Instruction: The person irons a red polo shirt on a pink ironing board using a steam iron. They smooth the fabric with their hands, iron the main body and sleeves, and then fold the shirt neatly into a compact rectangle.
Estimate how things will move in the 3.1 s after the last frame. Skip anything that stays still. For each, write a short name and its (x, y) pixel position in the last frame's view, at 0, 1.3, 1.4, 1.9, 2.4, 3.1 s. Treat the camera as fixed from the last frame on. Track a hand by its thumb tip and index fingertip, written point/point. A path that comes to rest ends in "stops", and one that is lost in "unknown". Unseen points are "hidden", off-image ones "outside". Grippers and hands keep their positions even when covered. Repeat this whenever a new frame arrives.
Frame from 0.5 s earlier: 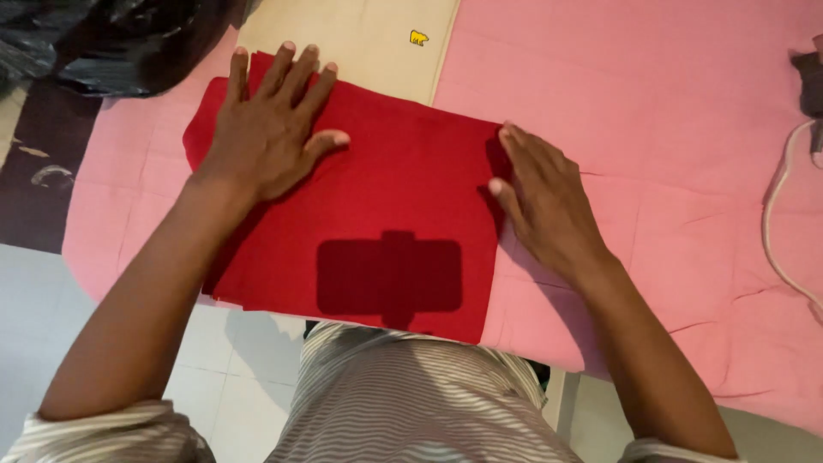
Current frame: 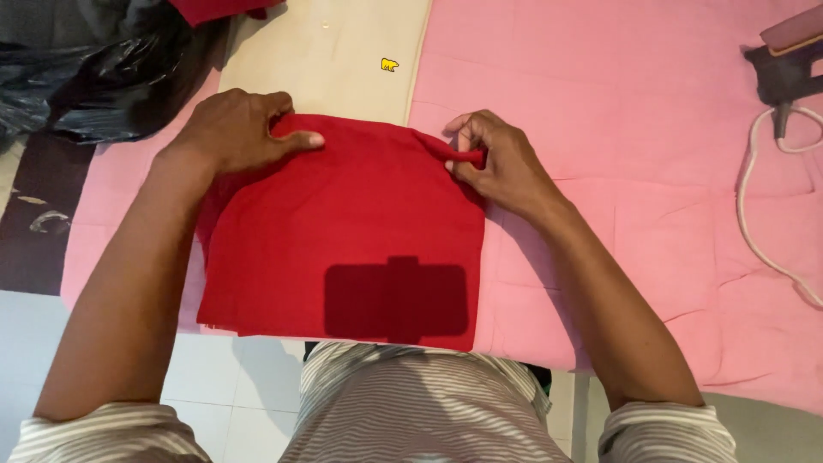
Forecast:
red polo shirt: (345, 234) (456, 192) (458, 206) (456, 208) stops
left hand: (323, 150)/(279, 135) (383, 259)/(376, 279) (385, 282)/(377, 293) (393, 316)/(376, 325) (390, 318)/(372, 336) (396, 97)/(376, 92)
right hand: (455, 168)/(469, 160) (584, 285)/(573, 299) (584, 299)/(574, 313) (584, 321)/(574, 312) (591, 310)/(586, 323) (595, 148)/(593, 120)

